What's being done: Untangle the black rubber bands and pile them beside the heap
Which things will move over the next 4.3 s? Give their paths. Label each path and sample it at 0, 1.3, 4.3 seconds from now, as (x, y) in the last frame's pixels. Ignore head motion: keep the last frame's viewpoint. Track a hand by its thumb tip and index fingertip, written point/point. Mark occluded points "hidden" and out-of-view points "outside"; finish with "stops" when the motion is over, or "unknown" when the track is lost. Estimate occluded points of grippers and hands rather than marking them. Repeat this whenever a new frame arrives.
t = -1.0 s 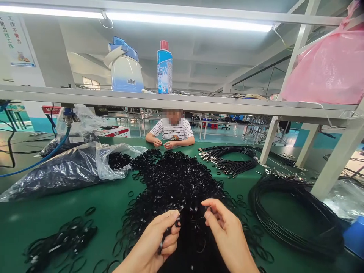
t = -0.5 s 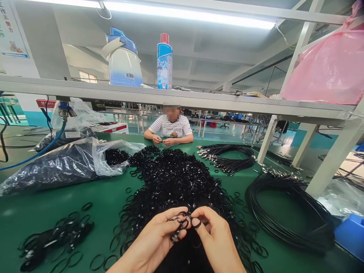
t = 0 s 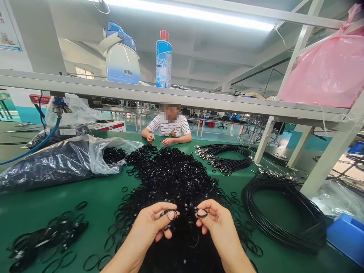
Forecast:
left hand: (178, 209)/(178, 207) (171, 212)/(180, 203) outside/(53, 268)
right hand: (198, 210)/(197, 211) (202, 214)/(194, 218) unknown

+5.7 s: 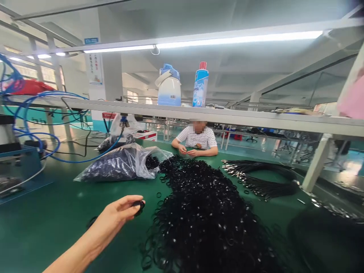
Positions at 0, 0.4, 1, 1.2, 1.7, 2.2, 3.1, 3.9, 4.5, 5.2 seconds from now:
tangled bunch of black rubber bands: (138, 207) (202, 217) (207, 229) (201, 223) (200, 227) (199, 222) (202, 224) (202, 228) stops
left hand: (140, 209)/(143, 199) (203, 204)/(207, 206) (216, 214)/(216, 232) (209, 210)/(212, 217) (212, 214)/(206, 227) (209, 219)/(208, 228) (207, 218)/(207, 223) (206, 224)/(207, 233) (205, 224)/(207, 233) (203, 228)/(205, 235)

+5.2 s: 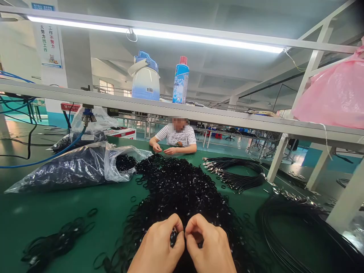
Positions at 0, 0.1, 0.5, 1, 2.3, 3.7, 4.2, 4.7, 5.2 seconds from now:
tangled bunch of black rubber bands: (176, 236) (176, 236) (175, 234) (168, 229) (176, 229) (180, 234) (180, 227) (176, 226) (175, 228)
left hand: (179, 233)/(181, 241) (179, 234)/(181, 242) (178, 230)/(183, 236) (177, 211)/(180, 219) (179, 225)/(182, 211) (187, 220)/(194, 217) (187, 217)/(189, 223) (180, 216)/(183, 220) (185, 220)/(187, 225)
right hand: (193, 236)/(187, 238) (194, 237)/(189, 239) (192, 233)/(191, 236) (215, 213)/(208, 215) (190, 225)/(184, 226) (190, 230)/(181, 226) (190, 223)/(189, 227) (198, 210)/(197, 221) (191, 220)/(191, 221)

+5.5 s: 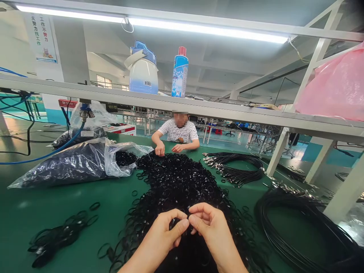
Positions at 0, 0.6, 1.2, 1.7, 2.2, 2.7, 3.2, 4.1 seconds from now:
tangled bunch of black rubber bands: (177, 222) (178, 218) (171, 216) (175, 221) (170, 215) (171, 226) (175, 229) (174, 220)
left hand: (191, 218)/(189, 229) (184, 209)/(184, 222) (182, 206)/(178, 220) (190, 216)/(191, 217) (180, 204)/(177, 215) (180, 212)/(186, 211) (184, 214)/(185, 210) (186, 213)/(186, 214)
right hand: (189, 216)/(189, 213) (190, 217)/(188, 217) (200, 210)/(200, 215) (193, 216)/(192, 218) (203, 209)/(202, 215) (203, 216)/(197, 207) (187, 229)/(188, 232) (198, 208)/(198, 215)

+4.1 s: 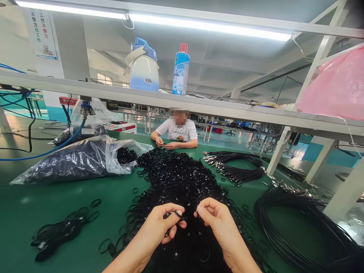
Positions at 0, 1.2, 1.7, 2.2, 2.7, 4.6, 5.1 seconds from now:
tangled bunch of black rubber bands: (173, 217) (170, 215) (176, 221) (176, 218) (177, 217) (173, 198) (177, 170)
left hand: (186, 210)/(185, 212) (185, 209)/(185, 210) (188, 221)/(187, 226) (184, 215)/(184, 222) (186, 214)/(185, 219) (179, 191)/(182, 192) (179, 158)/(183, 158)
right hand: (198, 206)/(198, 213) (190, 212)/(190, 215) (186, 214)/(188, 219) (191, 216)/(185, 222) (190, 216)/(187, 225) unknown

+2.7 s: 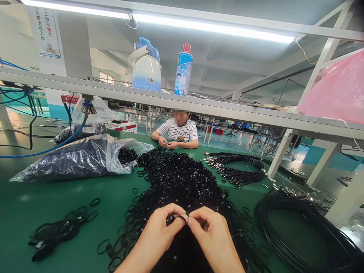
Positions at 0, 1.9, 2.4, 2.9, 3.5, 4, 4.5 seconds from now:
tangled bunch of black rubber bands: (177, 219) (174, 199) (178, 171) (168, 193) (179, 225) (176, 227) (176, 226)
left hand: (187, 216)/(185, 221) (180, 192)/(182, 193) (180, 158)/(184, 159) (176, 182)/(180, 182) (187, 213)/(192, 211) (185, 213)/(190, 210) (182, 211)/(186, 208)

